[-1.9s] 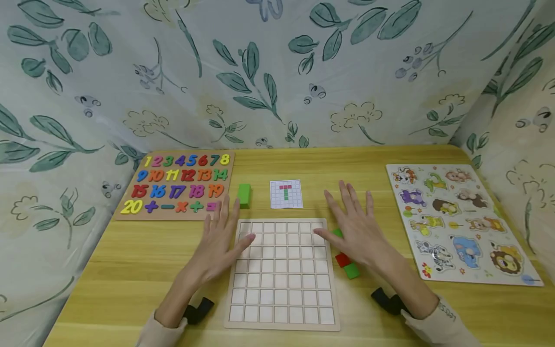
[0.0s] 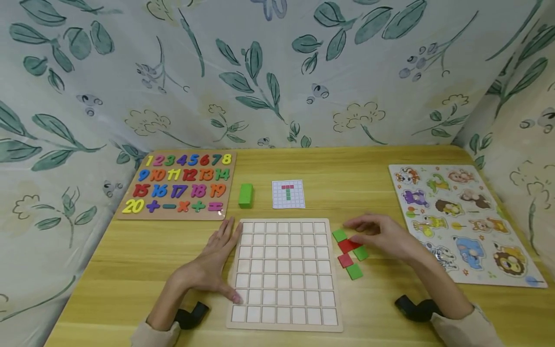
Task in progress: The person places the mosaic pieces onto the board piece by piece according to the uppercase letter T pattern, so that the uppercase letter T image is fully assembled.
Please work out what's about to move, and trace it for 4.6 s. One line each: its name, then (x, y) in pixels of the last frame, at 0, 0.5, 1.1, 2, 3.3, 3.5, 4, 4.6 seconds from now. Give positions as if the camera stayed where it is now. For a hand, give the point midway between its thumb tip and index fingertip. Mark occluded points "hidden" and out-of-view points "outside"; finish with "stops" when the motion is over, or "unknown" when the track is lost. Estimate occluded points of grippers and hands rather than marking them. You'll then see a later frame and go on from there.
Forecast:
red square tile: (355, 244) (355, 244) (353, 240) (352, 237) (317, 228) (304, 233) (296, 239) (295, 238)
right hand: (351, 231) (360, 236) (359, 236) (359, 236) (326, 230) (313, 236) (303, 242) (302, 242)

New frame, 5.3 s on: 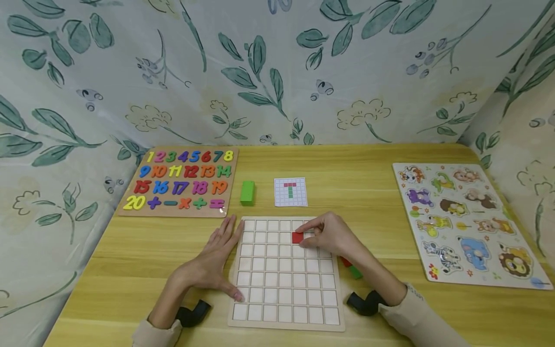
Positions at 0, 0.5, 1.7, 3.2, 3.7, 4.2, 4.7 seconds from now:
red square tile: hidden hidden (346, 245) (343, 240) (313, 233) (287, 238) (285, 237)
right hand: (302, 242) (318, 233) (354, 245) (351, 243) (320, 237) (294, 241) (291, 241)

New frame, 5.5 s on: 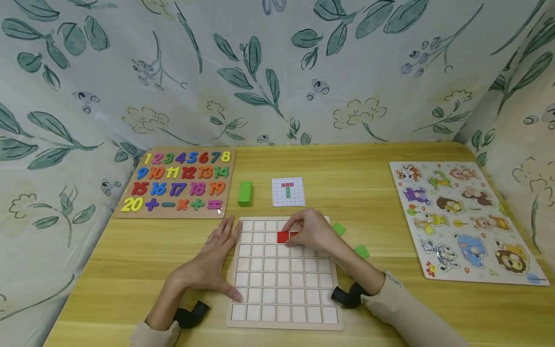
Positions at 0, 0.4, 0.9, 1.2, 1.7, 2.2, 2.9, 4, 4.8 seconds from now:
red square tile: (345, 259) (345, 259) (345, 259) (345, 259) (345, 259) (344, 257) (344, 252) (317, 237) (270, 236)
right hand: (288, 241) (287, 241) (302, 232) (332, 239) (348, 256) (348, 254) (348, 253) (323, 241) (276, 241)

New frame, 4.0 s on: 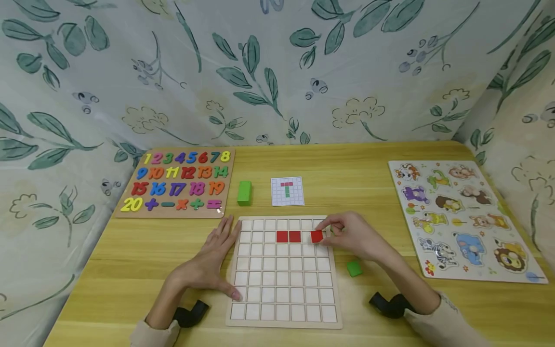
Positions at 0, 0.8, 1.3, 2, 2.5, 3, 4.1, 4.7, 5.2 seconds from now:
red square tile: (317, 236) (270, 235) stops
right hand: (322, 240) (275, 240) (274, 241) (273, 240) (274, 234) (327, 221) (342, 230) (346, 230) (335, 227)

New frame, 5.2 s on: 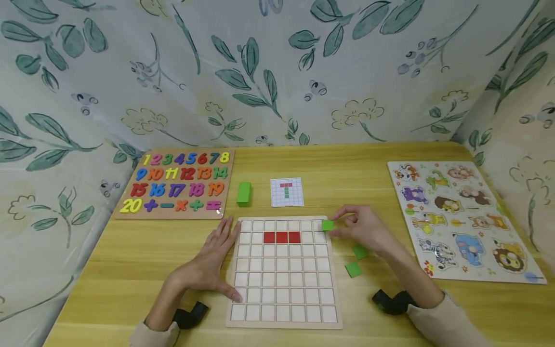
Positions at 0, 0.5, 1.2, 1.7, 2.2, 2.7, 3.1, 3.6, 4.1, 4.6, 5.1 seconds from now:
green square tile: (328, 225) (284, 249) stops
green square tile: (360, 252) (360, 252) (360, 252) (360, 252) (360, 252) (360, 252) (360, 252) (360, 252) (360, 252) (360, 253) (348, 245)
right hand: (334, 228) (291, 253) (288, 255) (287, 256) (288, 255) (286, 254) (301, 246) (359, 246) (366, 252) (366, 253) (353, 247)

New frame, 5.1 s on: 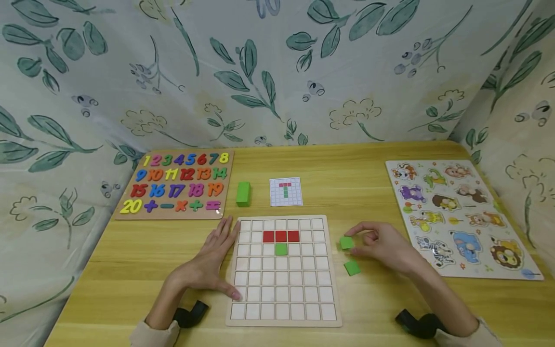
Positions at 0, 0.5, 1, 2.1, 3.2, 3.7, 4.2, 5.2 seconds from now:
green square tile: (347, 243) (284, 260) stops
green square tile: (352, 267) (352, 267) (352, 267) (352, 267) (352, 267) (352, 267) (352, 268) (332, 255)
right hand: (352, 245) (291, 265) (286, 268) (284, 268) (289, 264) (348, 263) (358, 271) (338, 258)

